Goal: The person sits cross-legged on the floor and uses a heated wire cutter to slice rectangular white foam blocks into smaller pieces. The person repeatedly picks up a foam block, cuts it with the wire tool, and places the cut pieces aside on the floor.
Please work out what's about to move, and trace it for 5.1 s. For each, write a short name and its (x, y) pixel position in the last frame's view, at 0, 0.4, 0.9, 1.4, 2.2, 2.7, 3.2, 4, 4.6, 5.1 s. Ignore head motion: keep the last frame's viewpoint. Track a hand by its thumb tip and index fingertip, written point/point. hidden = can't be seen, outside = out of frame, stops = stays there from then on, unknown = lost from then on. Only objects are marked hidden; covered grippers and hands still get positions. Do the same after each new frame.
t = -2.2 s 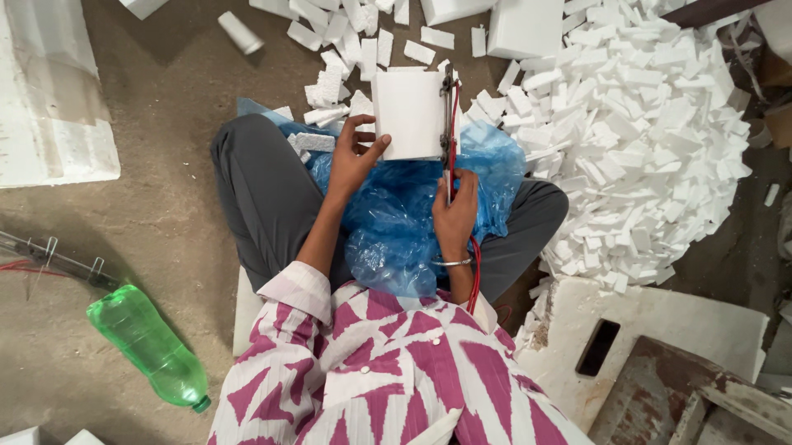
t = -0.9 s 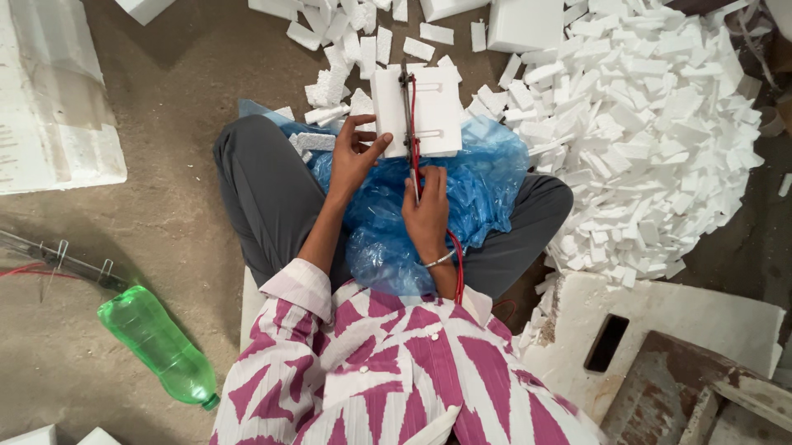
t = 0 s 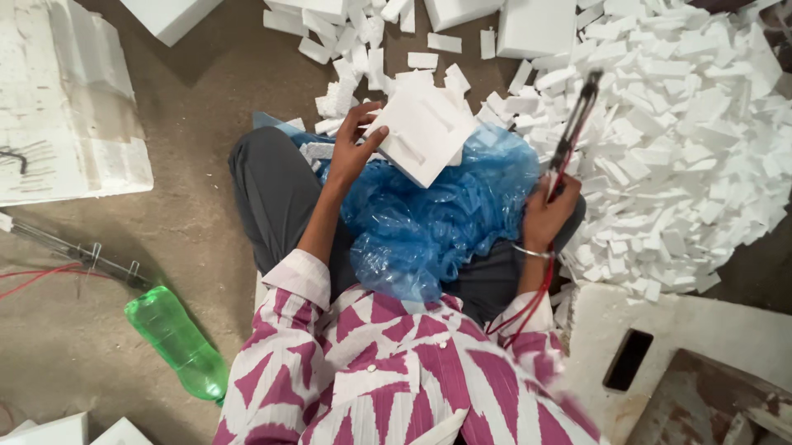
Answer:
hot wire cutter with red cable: (572, 133) (567, 130) (571, 127) (547, 133) (459, 128) (450, 126) (442, 128) (403, 136) (401, 137) (587, 96)
white square foam block: (421, 131) (416, 126) (421, 108) (415, 113) (409, 117) (408, 117) (408, 118) (412, 116) (413, 117) (356, 140)
left hand: (384, 132)/(377, 109) (395, 128)/(379, 101) (387, 122)/(347, 93) (375, 116)/(346, 89) (378, 116)/(359, 90) (379, 120)/(359, 93) (384, 136)/(363, 103) (384, 135)/(363, 104) (384, 134)/(364, 102) (320, 147)/(311, 106)
right hand: (546, 173)/(557, 174) (536, 170)/(546, 173) (539, 170)/(548, 172) (519, 181)/(532, 180) (461, 176)/(470, 167) (456, 171)/(466, 161) (444, 178)/(455, 169) (412, 186)/(422, 177) (406, 187)/(417, 179) (556, 157)/(571, 154)

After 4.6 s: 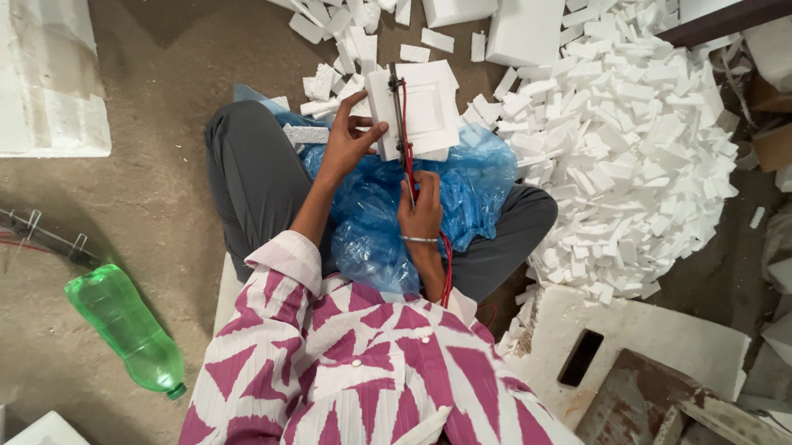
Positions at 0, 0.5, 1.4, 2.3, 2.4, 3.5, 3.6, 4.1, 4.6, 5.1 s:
hot wire cutter with red cable: (402, 130) (578, 107) (589, 118) (543, 128) (500, 126) (465, 119) (463, 121) (452, 120) (438, 117) (427, 116)
white square foam block: (413, 111) (357, 129) hidden hidden hidden hidden hidden hidden hidden hidden
white square foam block: outside outside outside (435, 99) stops
left hand: (384, 125)/(365, 92) (319, 132)/(312, 89) outside (404, 115)/(385, 98) (407, 115)/(387, 100) (406, 120)/(392, 104) stops
right hand: (404, 180)/(415, 173) (545, 162)/(559, 161) (545, 148)/(558, 156) (513, 173)/(523, 169) (484, 170)/(496, 162) (453, 165)/(464, 161) (452, 166)/(463, 161) (439, 164)/(451, 160) (429, 166)/(439, 160) (421, 167)/(430, 161)

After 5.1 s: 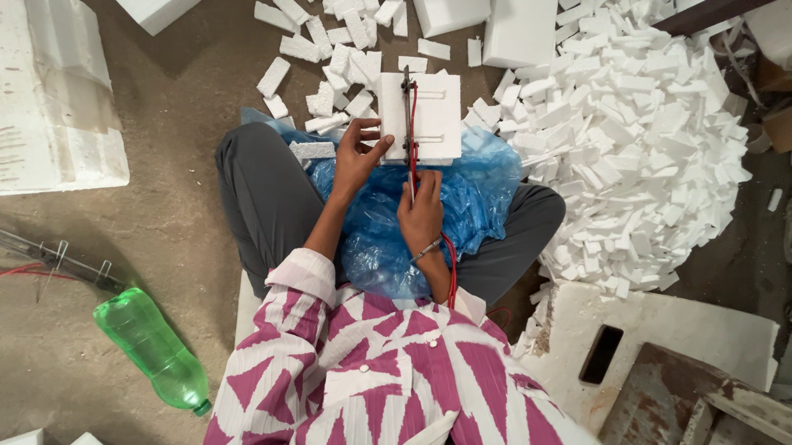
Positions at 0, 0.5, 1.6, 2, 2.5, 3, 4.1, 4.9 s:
hot wire cutter with red cable: (410, 131) (408, 130) (532, 142) (496, 147) (456, 147) (441, 144) (419, 146) (398, 147)
white square foam block: (420, 116) (419, 116) (407, 129) (412, 132) stops
left hand: (392, 137)/(379, 123) (391, 136)/(379, 122) (375, 129)/(355, 104) (385, 137)/(364, 104) (384, 136)/(366, 106) (381, 144)/(364, 116) stops
right hand: (407, 182)/(416, 175) (402, 180)/(412, 172) (503, 181)/(510, 181) (476, 194)/(481, 193) (450, 194)/(457, 187) (439, 189)/(449, 182) (414, 191)/(426, 185) (399, 194)/(409, 188)

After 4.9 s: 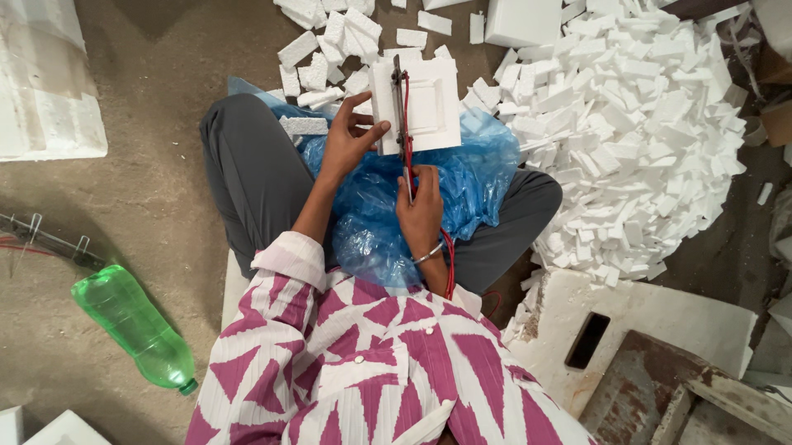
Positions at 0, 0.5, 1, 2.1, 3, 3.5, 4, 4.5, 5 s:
hot wire cutter with red cable: (403, 126) (424, 119) (587, 139) (583, 112) (591, 114) (497, 92) (483, 106) (473, 108) (465, 105)
white square foam block: (416, 108) (416, 105) (76, 422) (76, 422) hidden hidden hidden hidden hidden
white square foam block: outside outside outside outside (434, 75) (441, 76) (439, 81) stops
left hand: (387, 125)/(370, 94) (389, 124)/(372, 92) outside outside (393, 88)/(374, 74) (397, 91)/(382, 74) (407, 97)/(388, 72) (408, 103)/(391, 76) (410, 106)/(393, 79)
right hand: (402, 177)/(413, 171) (420, 177)/(431, 170) (557, 160)/(564, 161) (543, 138)/(557, 145) (556, 152)/(561, 153) (482, 146)/(494, 141) (472, 149)/(485, 143) (464, 153)/(477, 146) (452, 155)/(466, 149)

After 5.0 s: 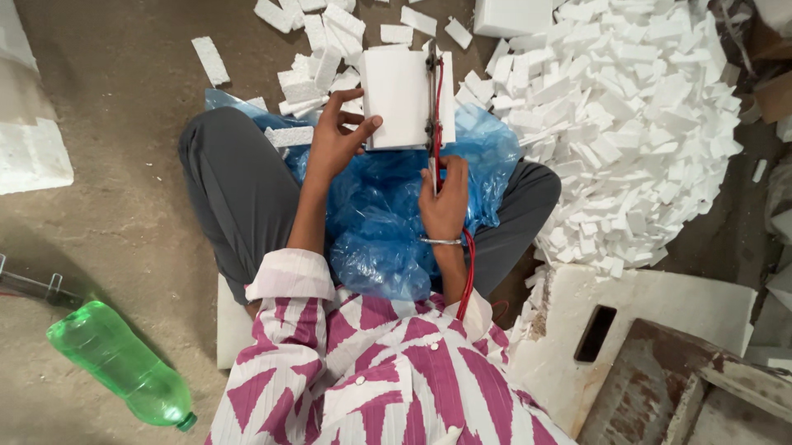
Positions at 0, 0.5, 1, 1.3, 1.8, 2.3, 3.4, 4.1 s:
hot wire cutter with red cable: (434, 117) (414, 115) (404, 118) (419, 119) (549, 121) (542, 107) (459, 102) (442, 106)
left hand: (379, 121)/(360, 92) (380, 121)/(361, 93) (382, 122)/(362, 94) (381, 120)/(363, 95) (359, 96)/(356, 76) (364, 103)/(330, 61) (372, 94)/(346, 60) (371, 107)/(344, 62)
right hand: (425, 169)/(439, 162) (407, 169)/(418, 166) (399, 172)/(411, 167) (409, 175)/(422, 172) (514, 158)/(522, 162) (507, 152)/(515, 153) (457, 161)/(466, 155) (441, 161)/(453, 155)

